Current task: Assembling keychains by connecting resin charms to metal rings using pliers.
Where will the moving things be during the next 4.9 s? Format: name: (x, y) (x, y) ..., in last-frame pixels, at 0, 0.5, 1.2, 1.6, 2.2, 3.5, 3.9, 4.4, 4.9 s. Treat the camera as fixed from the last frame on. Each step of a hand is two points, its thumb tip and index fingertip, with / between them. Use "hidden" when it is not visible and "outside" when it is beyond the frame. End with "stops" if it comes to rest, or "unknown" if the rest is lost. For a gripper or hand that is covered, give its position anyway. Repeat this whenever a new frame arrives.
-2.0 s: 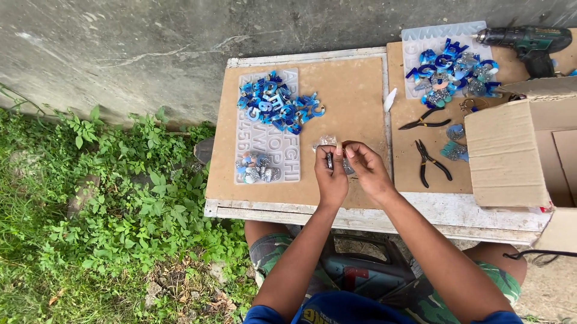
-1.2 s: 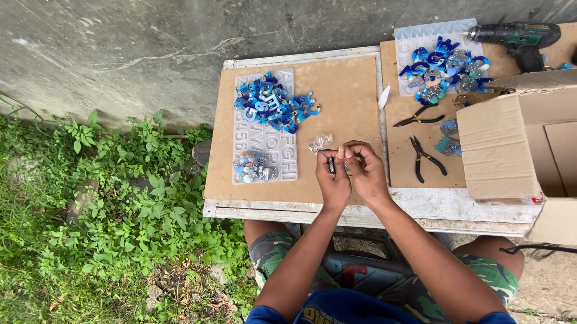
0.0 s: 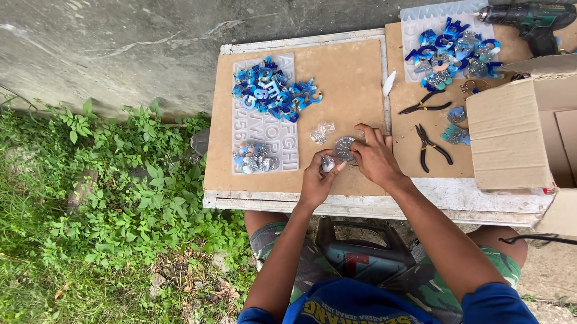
white and silver glitter resin charm: (327, 163) (329, 163) (342, 163) (345, 172) (341, 164) (356, 161) (356, 162) (358, 158) (353, 155)
left hand: (342, 166)/(333, 152) (344, 166)/(334, 151) (357, 167)/(349, 153) (352, 181)/(361, 164) (334, 150)/(343, 151) (342, 146)/(356, 153) (340, 146)/(354, 153) (346, 148)/(353, 150) (357, 157)/(363, 148)
right hand: (353, 153)/(356, 152) (351, 153)/(355, 153) (351, 156)/(355, 157) (353, 155)/(355, 154) (347, 154)/(354, 153) (372, 150)/(364, 158) (367, 150)/(362, 157) (371, 149)/(367, 155) (372, 145)/(370, 154)

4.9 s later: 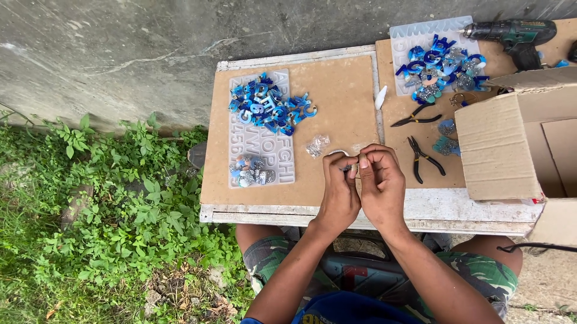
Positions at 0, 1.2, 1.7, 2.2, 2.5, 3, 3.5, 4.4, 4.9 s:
black-handled pliers with yellow trim: (419, 155) (419, 155) (419, 155) (425, 159) (436, 153) (371, 180) (365, 184) (369, 181) (369, 180)
left hand: (351, 170)/(356, 161) (335, 166)/(341, 157) (340, 164)/(345, 158) (346, 165)/(350, 160) (344, 161)/(347, 162) (343, 156)/(345, 160) (345, 159)/(346, 165) (360, 177)/(349, 154) (353, 165)/(351, 155)
right hand: (365, 158)/(363, 167) (362, 157)/(351, 167) (400, 170)/(427, 162) (417, 160)/(431, 173) (432, 155)/(413, 157) (365, 185)/(357, 187) (360, 187)/(357, 196) (365, 185)/(364, 197) (364, 185)/(364, 196)

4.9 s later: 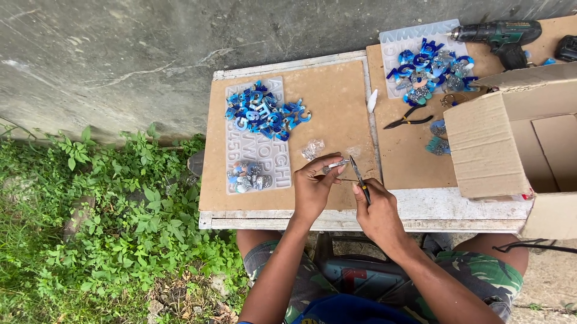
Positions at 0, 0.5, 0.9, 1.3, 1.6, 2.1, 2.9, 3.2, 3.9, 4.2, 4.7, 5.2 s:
white and silver glitter resin charm: (336, 166) (342, 160) stops
left hand: (345, 166)/(343, 157) (335, 156)/(335, 152) (348, 164)/(349, 154) (350, 164)/(337, 143) (346, 163)/(346, 145) (345, 161)/(334, 144) (348, 167)/(339, 147) (347, 160)/(333, 135) (347, 165)/(347, 154) (334, 149)/(344, 153) (342, 167)/(355, 151) (341, 155)/(333, 142)

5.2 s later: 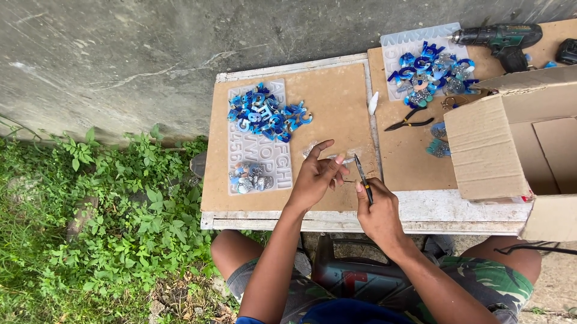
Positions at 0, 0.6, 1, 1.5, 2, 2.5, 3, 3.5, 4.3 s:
left hand: (342, 157)/(334, 144) (348, 164)/(338, 138) (346, 170)/(345, 145) (336, 157)/(333, 140) (336, 160)/(340, 152) (341, 164)/(342, 154) (325, 151)/(332, 151) (343, 164)/(339, 145) (347, 167)/(348, 158)
right hand: (359, 182)/(358, 199) (358, 182)/(359, 198) (356, 182)/(357, 200) (363, 181)/(355, 189) (354, 188)/(356, 184) (357, 186)/(363, 197) (369, 174)/(364, 196) (365, 180)/(362, 201) (366, 178)/(363, 200)

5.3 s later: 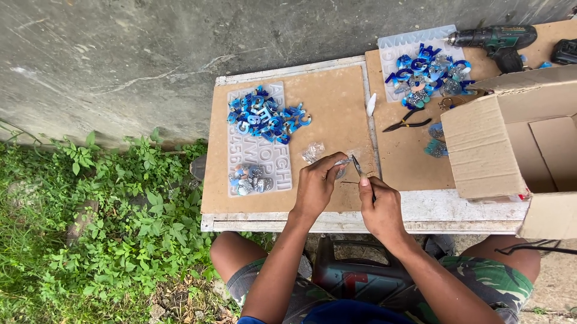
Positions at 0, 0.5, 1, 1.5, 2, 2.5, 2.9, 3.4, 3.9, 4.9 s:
white and silver glitter resin charm: (343, 162) (341, 158) (344, 167) (345, 169) (338, 161) (338, 161) (335, 163) (310, 169) (307, 178) (317, 180)
black-handled pliers with yellow trim: (363, 177) (379, 171) (367, 180) (371, 180) (378, 168) (407, 160) stops
thin wire tool with looped end: (352, 182) (352, 182) (352, 182) (352, 182) (352, 182) (352, 182) (352, 182) (340, 182) (338, 167) (335, 164)
left hand: (342, 168)/(348, 160) (348, 167)/(342, 148) (337, 168)/(345, 157) (342, 174)/(349, 158) (346, 171)/(336, 148) (348, 165)/(335, 158) (344, 163)/(331, 164) (310, 169)/(310, 169) (308, 176)/(310, 176) (318, 181)/(317, 179)
right hand: (366, 179)/(363, 202) (377, 173)/(363, 188) (361, 186)/(365, 195) (363, 186)/(368, 196) (375, 172)/(372, 190) (392, 165)/(408, 175) (398, 165)/(417, 163) (356, 188)/(359, 181) (360, 172)/(359, 167) (358, 171)/(355, 169)

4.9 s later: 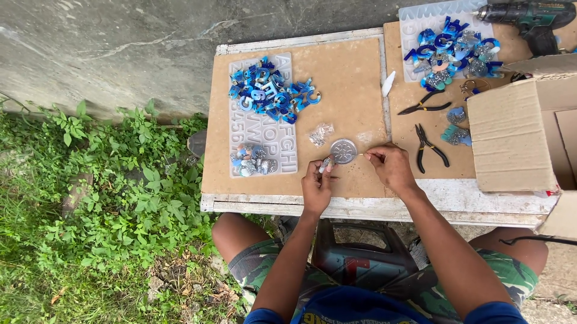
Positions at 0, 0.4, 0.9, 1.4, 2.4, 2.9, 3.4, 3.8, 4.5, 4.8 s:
white and silver glitter resin charm: (325, 165) (325, 163) (348, 159) (348, 159) (323, 160) (329, 158) (329, 159) (331, 159) (331, 158) (328, 155)
thin wire tool with looped end: (363, 154) (368, 147) (374, 159) (376, 160) (380, 142) (364, 153) (360, 157) (359, 159) (359, 158) (361, 153)
left hand: (327, 166)/(326, 164) (324, 162)/(324, 162) (341, 158)/(348, 165) (343, 158)/(350, 165) (316, 158)/(322, 160) (324, 153)/(328, 158) (324, 152)/(327, 158) (326, 152)/(329, 157) (327, 152)/(330, 156) (322, 152)/(325, 154)
right hand: (368, 156)/(366, 154) (372, 148)/(370, 150) (377, 154)/(372, 154) (379, 157)/(374, 156) (389, 144)/(387, 145) (367, 152)/(364, 156) (361, 160)/(361, 161) (362, 160)/(360, 163) (361, 158)/(360, 162) (365, 151)/(363, 155)

